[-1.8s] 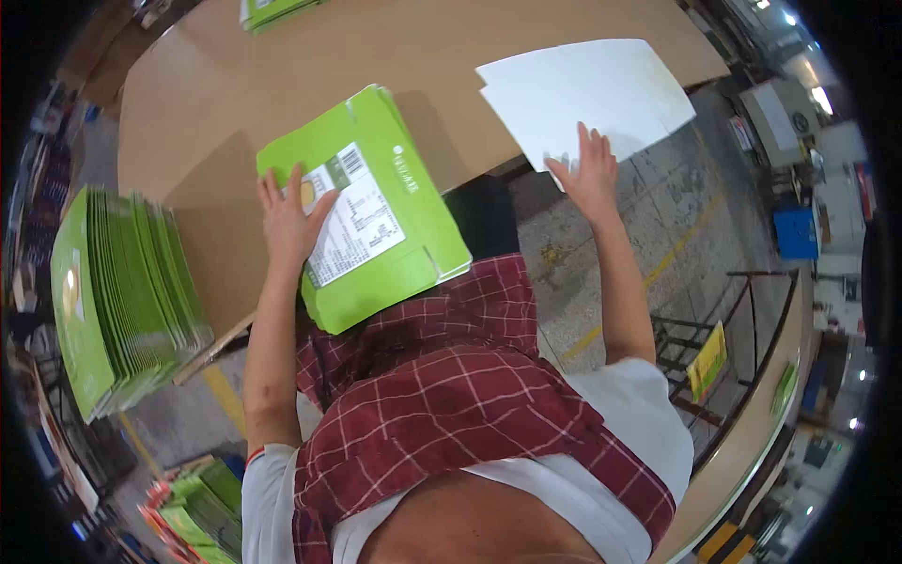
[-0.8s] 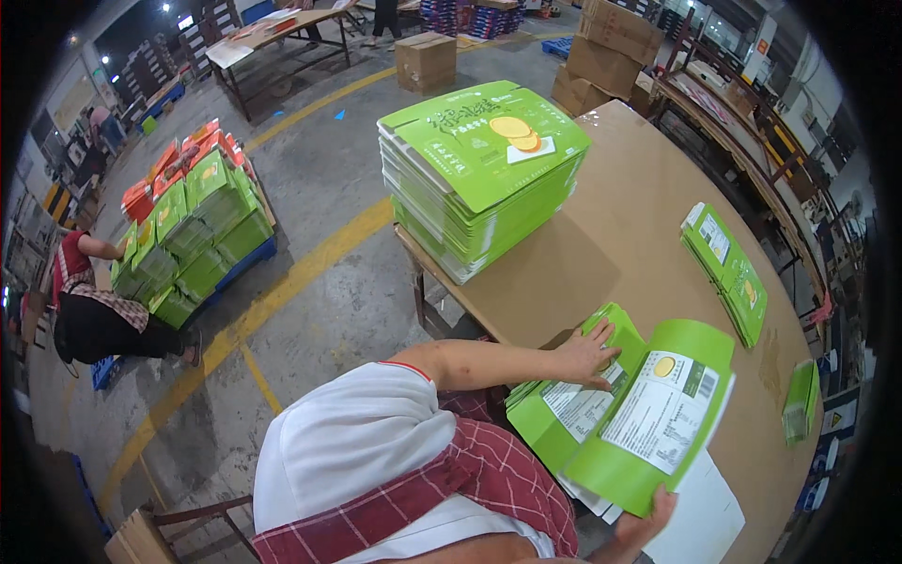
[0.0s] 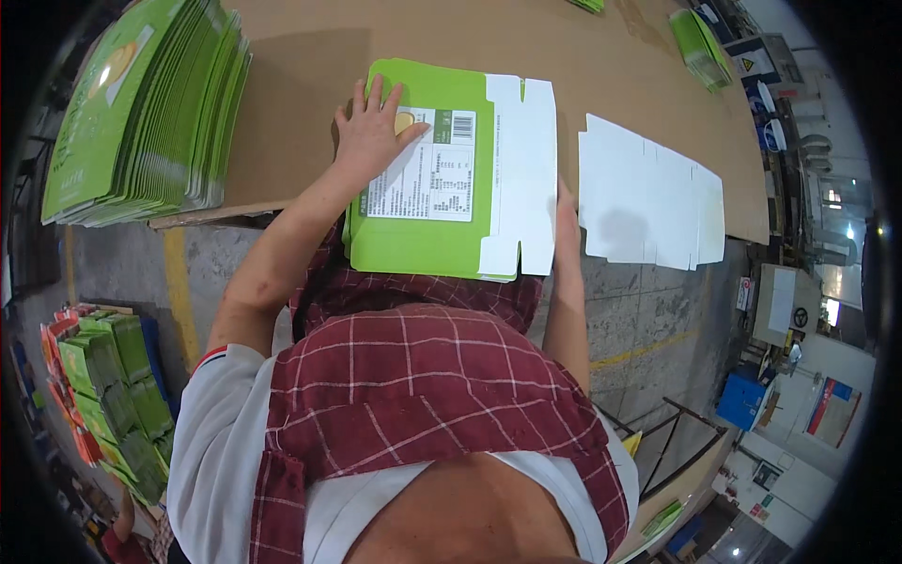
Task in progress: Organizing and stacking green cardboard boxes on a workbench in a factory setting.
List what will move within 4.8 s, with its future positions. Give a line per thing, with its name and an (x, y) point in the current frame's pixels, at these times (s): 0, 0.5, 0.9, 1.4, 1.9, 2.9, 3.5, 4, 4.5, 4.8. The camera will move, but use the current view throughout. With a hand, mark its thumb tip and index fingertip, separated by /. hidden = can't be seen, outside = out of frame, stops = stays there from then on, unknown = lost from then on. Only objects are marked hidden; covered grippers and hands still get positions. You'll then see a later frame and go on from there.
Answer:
flat green and white box: (444, 172) (439, 171) (418, 176) (418, 176) hidden hidden hidden hidden hidden hidden
flat green and white box: (648, 195) (648, 195) (651, 202) (504, 149) (444, 167) (435, 170) (435, 170) hidden hidden hidden
flat green and white box: hidden hidden hidden (662, 204) (662, 204) (662, 204) (603, 168) (443, 161) (451, 168) (436, 169)
left hand: (424, 127)/(395, 84) (423, 130)/(396, 87) (421, 126)/(396, 85) (413, 111)/(405, 87) (400, 124)/(389, 114) (393, 116)/(389, 92) (398, 117)/(393, 94) (400, 89)/(388, 66) (421, 125)/(411, 95) (418, 126)/(412, 97)
right hand: (561, 187)/(557, 174) (469, 244)/(490, 210) (585, 229)/(593, 214) (568, 237)/(570, 211) (540, 245)/(524, 252) (563, 240)/(590, 221) (608, 238)/(604, 224) (492, 237)/(492, 215) (575, 195)/(570, 179) (491, 126)/(514, 99)

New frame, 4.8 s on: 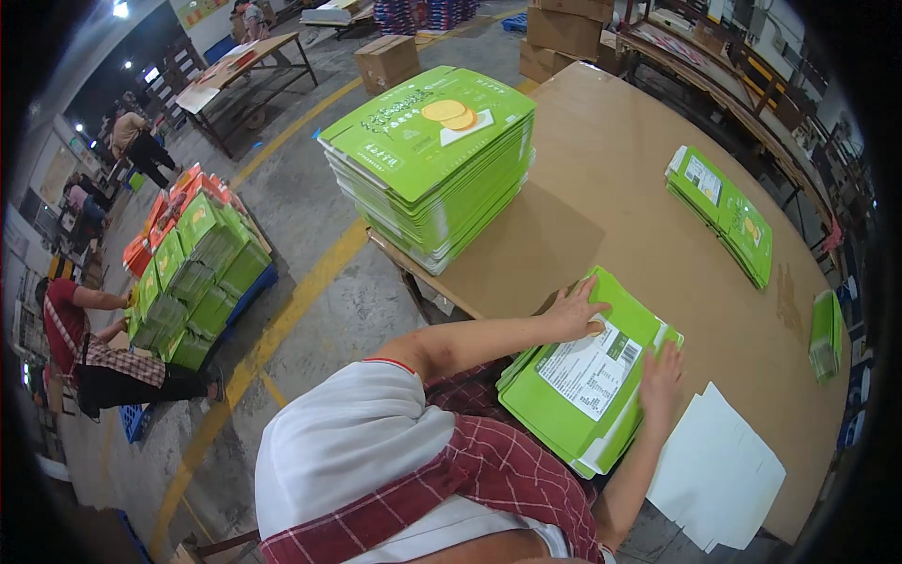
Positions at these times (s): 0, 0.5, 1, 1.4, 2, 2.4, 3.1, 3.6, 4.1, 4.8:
flat green and white box: (716, 472) (712, 467) (727, 426) (614, 367) (607, 383) (606, 382) (597, 377) (591, 375) stops
flat green and white box: hidden hidden hidden (726, 475) (726, 475) (726, 475) (726, 475) (726, 475) (726, 475) (698, 454)
left hand: (598, 331)/(607, 307) (603, 330)/(609, 308) (602, 328)/(609, 307) (596, 271)/(598, 274) (594, 330)/(607, 305) (593, 330)/(605, 313) (592, 327)/(602, 310) (594, 327)/(606, 308) (591, 325)/(601, 309) (590, 320)/(601, 304)
right hand: (645, 360)/(670, 347) (651, 489)/(679, 469) (694, 475)/(700, 462) (598, 446)/(603, 430) (548, 441)/(545, 426) (678, 430)/(677, 410) (691, 346)/(684, 319) (580, 438)/(616, 418) (653, 340)/(672, 327) (656, 447)/(670, 420)

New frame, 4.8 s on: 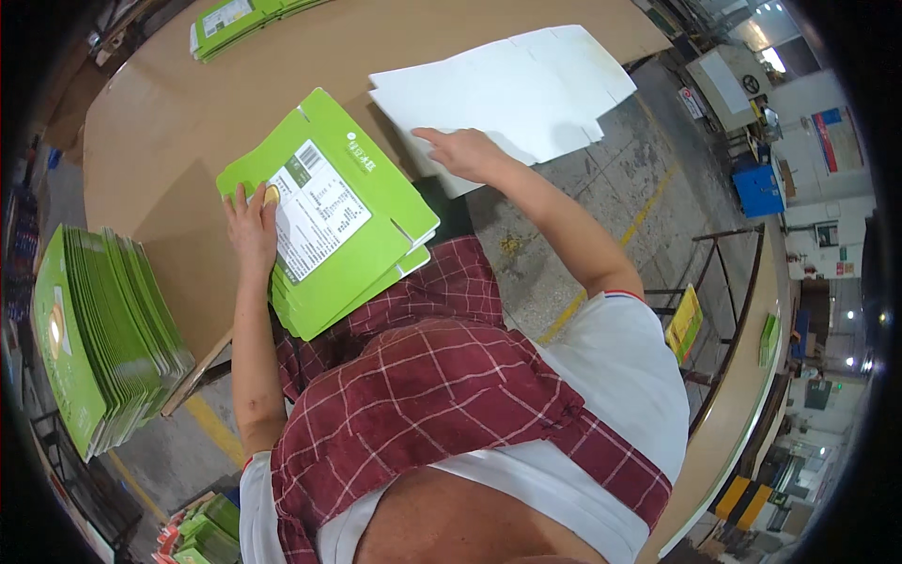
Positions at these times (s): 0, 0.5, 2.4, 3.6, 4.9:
flat green and white box: (472, 113) (478, 215) hidden (326, 210) hidden
flat green and white box: hidden (483, 110) (483, 110) (483, 110) (312, 211)
right hand: (443, 157)/(419, 133) (333, 256)/(280, 241) (434, 193)/(422, 182) (500, 172)/(484, 175) (361, 202)/(349, 179)

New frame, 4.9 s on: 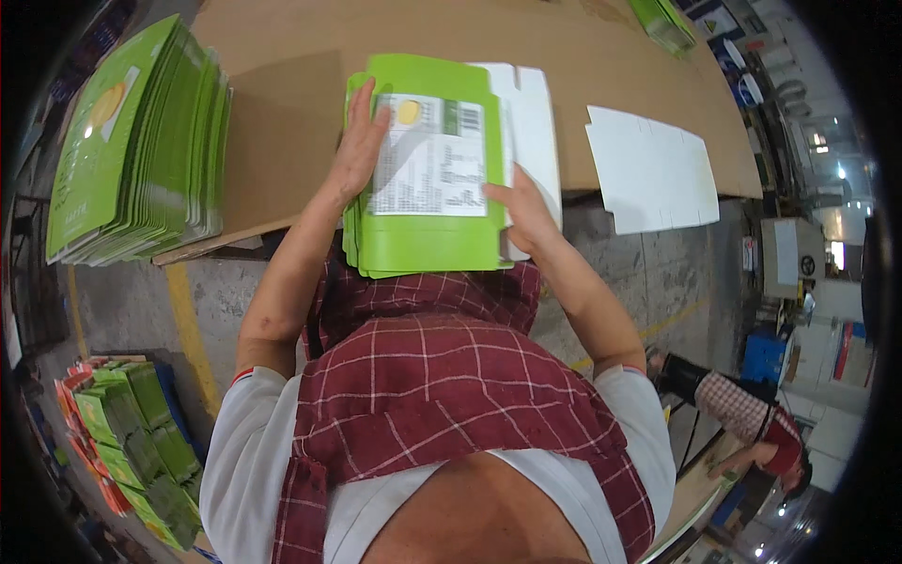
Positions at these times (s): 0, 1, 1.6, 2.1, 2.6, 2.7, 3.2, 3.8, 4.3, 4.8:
flat green and white box: (653, 169) (653, 169) (616, 166) (453, 159) (445, 166) (442, 165) (383, 178) (405, 165) (405, 165) hidden
flat green and white box: hidden hidden (646, 155) (646, 155) (646, 155) (646, 155) (646, 155) (653, 163) (519, 139) (434, 176)
left hand: (388, 115)/(373, 87) (409, 154)/(374, 112) (409, 150)/(375, 109) (394, 120)/(377, 94) (384, 142)/(378, 115) (378, 147)/(371, 120) (350, 138)/(345, 114) (368, 128)/(366, 103) (389, 140)/(380, 115) (383, 143)/(375, 116)
right hand: (486, 182)/(480, 156) (505, 238)/(510, 207) (609, 204)/(615, 167) (515, 216)/(507, 193) (575, 153)/(565, 140) (552, 128)/(532, 112) (448, 194)/(474, 151) (602, 197)/(607, 186) (601, 212)/(583, 184) (527, 256)/(510, 254)

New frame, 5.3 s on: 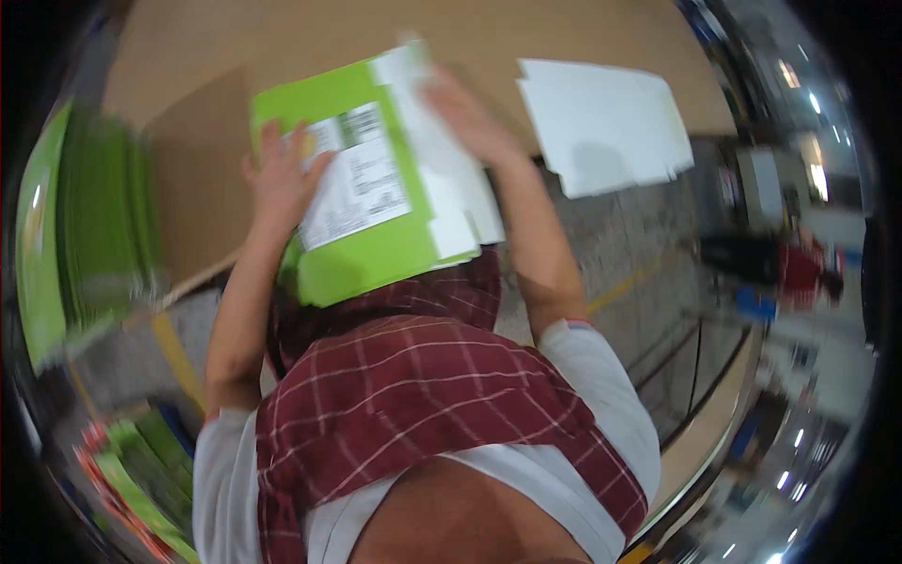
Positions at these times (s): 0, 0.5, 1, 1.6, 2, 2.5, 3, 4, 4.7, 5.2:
flat green and white box: (375, 172) (366, 162) (365, 170) (339, 160) (350, 141) (358, 160) (340, 143) (346, 155) (347, 160) (350, 145)
left hand: (326, 157)/(298, 125) (325, 156)/(295, 122) (331, 153)/(299, 119) (294, 132)/(254, 107) (350, 132)/(326, 102) (336, 142)/(316, 114) (430, 195)/(449, 178) (327, 129)/(323, 103) (340, 127)/(345, 105) (348, 131)/(349, 118)
right hand: (421, 97)/(426, 70) (402, 257)/(417, 195) (385, 76)/(410, 39) (398, 106)/(417, 78) (383, 186)/(365, 147) (347, 58)/(342, 45) (336, 82)/(339, 55) (334, 84)/(329, 60) (398, 125)/(398, 99) (393, 102)/(389, 81)

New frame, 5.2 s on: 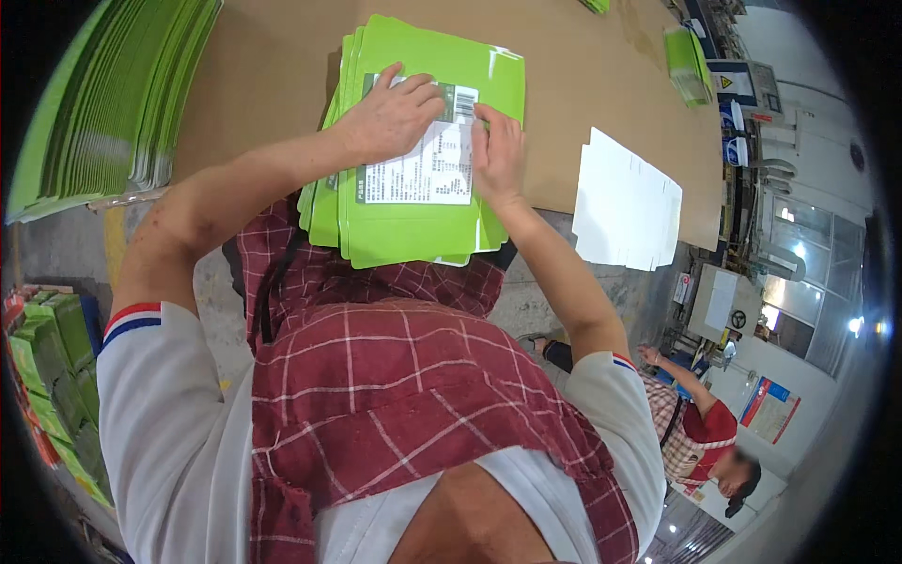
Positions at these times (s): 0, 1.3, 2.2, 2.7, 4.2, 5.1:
stack of folded green boxes: (413, 148) (421, 142) (266, 92) stops
flat green and white box: (430, 141) (433, 136) (255, 82) stops
flat green and white box: (627, 203) (627, 203) (627, 203) (626, 209) (457, 143) (458, 134)
left hand: (422, 119)/(430, 107) (376, 119)/(343, 83) (407, 219)/(424, 170) (458, 247)/(477, 214) (446, 144)/(437, 101) (456, 134)/(434, 92)
right hand: (478, 118)/(485, 96) (483, 193)/(472, 180) (489, 188)/(509, 160) (569, 217)/(577, 195) (492, 227)/(485, 212) (443, 269)/(444, 267)

